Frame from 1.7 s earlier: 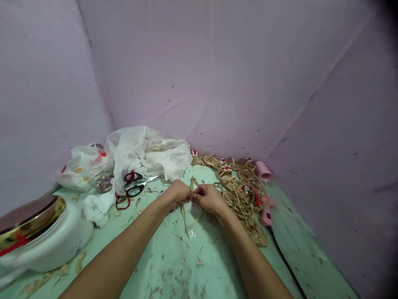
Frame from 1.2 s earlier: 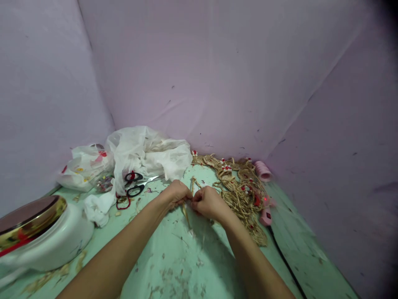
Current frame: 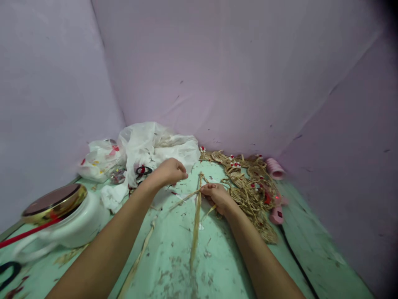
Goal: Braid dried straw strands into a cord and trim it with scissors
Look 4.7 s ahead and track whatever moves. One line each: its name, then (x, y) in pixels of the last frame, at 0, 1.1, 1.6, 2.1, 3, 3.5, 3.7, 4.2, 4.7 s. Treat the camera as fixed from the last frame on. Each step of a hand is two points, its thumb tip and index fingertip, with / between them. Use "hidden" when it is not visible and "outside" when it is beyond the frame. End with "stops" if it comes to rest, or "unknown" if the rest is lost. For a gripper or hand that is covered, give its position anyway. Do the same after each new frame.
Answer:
left hand: (187, 178)/(187, 179) (151, 195)/(151, 197) (189, 190)/(191, 191) (192, 193)/(195, 195) (197, 191)/(197, 193) (200, 191)/(198, 192) (203, 191)/(201, 192) (199, 193)/(199, 196) (201, 192)/(197, 193)

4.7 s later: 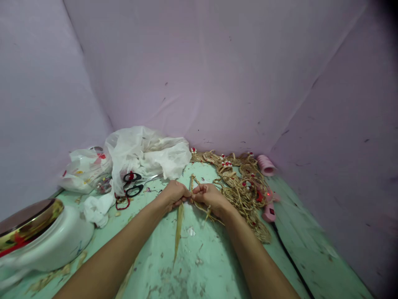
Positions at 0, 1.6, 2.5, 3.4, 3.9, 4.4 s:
left hand: (191, 195)/(187, 197) (187, 198)/(186, 199) (194, 214)/(196, 211) (187, 200)/(186, 200) (187, 197)/(184, 199) (185, 201)/(183, 204)

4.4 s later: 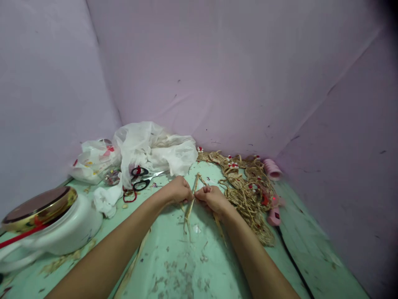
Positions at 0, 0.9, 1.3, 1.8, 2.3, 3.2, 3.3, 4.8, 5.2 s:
long pale straw strand: (136, 259) (117, 272) (160, 233) (175, 233) (180, 228) (205, 232) (208, 232) (225, 234) (226, 236)
left hand: (192, 197)/(190, 200) (142, 243)/(137, 251) (170, 224)/(178, 229) (192, 198)/(190, 198) (194, 198)/(194, 201) (199, 198)/(193, 199) (200, 197)/(193, 195) (198, 197)/(195, 202) unknown
right hand: (195, 195)/(201, 199) (196, 194)/(200, 200) (196, 195)/(202, 199) (197, 195)/(201, 198) (197, 195)/(200, 196) (198, 195)/(202, 196) (198, 196)/(202, 195) (199, 199)/(199, 203) (200, 203)/(200, 206)

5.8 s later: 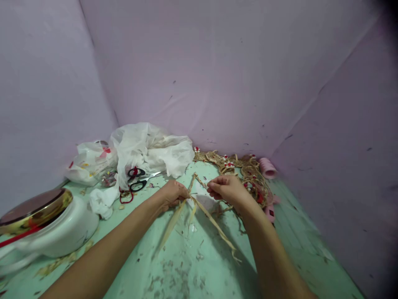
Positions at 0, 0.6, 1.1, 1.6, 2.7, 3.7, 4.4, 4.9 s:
long pale straw strand: (216, 226) (219, 231) (211, 234) (213, 234) hidden hidden hidden hidden
right hand: (207, 186)/(207, 189) (191, 199)/(193, 201) (191, 196)/(193, 200) (192, 198)/(194, 201) (189, 207)/(190, 212) (193, 202)/(195, 203) (188, 206)/(192, 207) (190, 212)/(194, 210)

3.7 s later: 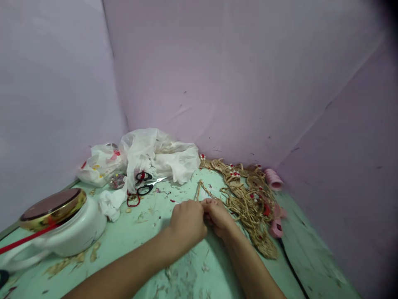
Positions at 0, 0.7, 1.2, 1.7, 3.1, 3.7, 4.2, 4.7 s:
braided straw cord: (197, 196) (198, 201) (195, 202) stops
right hand: (200, 210)/(202, 211) (195, 214)/(199, 214) (196, 220)/(201, 218) (196, 220)/(195, 227) (197, 212)/(201, 214) (196, 209)/(199, 214) (201, 215)/(200, 218) (200, 203)/(201, 210)

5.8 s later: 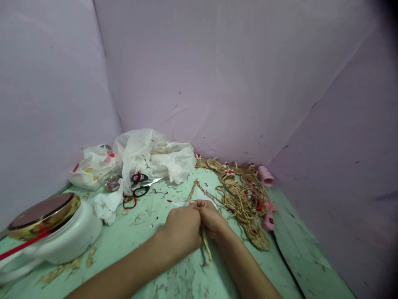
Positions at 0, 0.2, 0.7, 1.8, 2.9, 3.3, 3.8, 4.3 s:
braided straw cord: (190, 201) (189, 203) (192, 206) (191, 206) (192, 205) (192, 207) stops
left hand: (196, 225)/(198, 226) (185, 205)/(186, 210) (191, 214)/(187, 213) (191, 214)/(187, 214) (195, 227)/(193, 227) (192, 215)/(191, 219) (190, 216)/(188, 217) (191, 215)/(188, 217)
right hand: (190, 211)/(193, 213) (190, 210)/(193, 214) (194, 216)/(194, 216) (202, 206)/(200, 206) (193, 215)/(196, 216) (194, 215)/(195, 214) (196, 219)/(198, 225) (195, 224)/(195, 229)

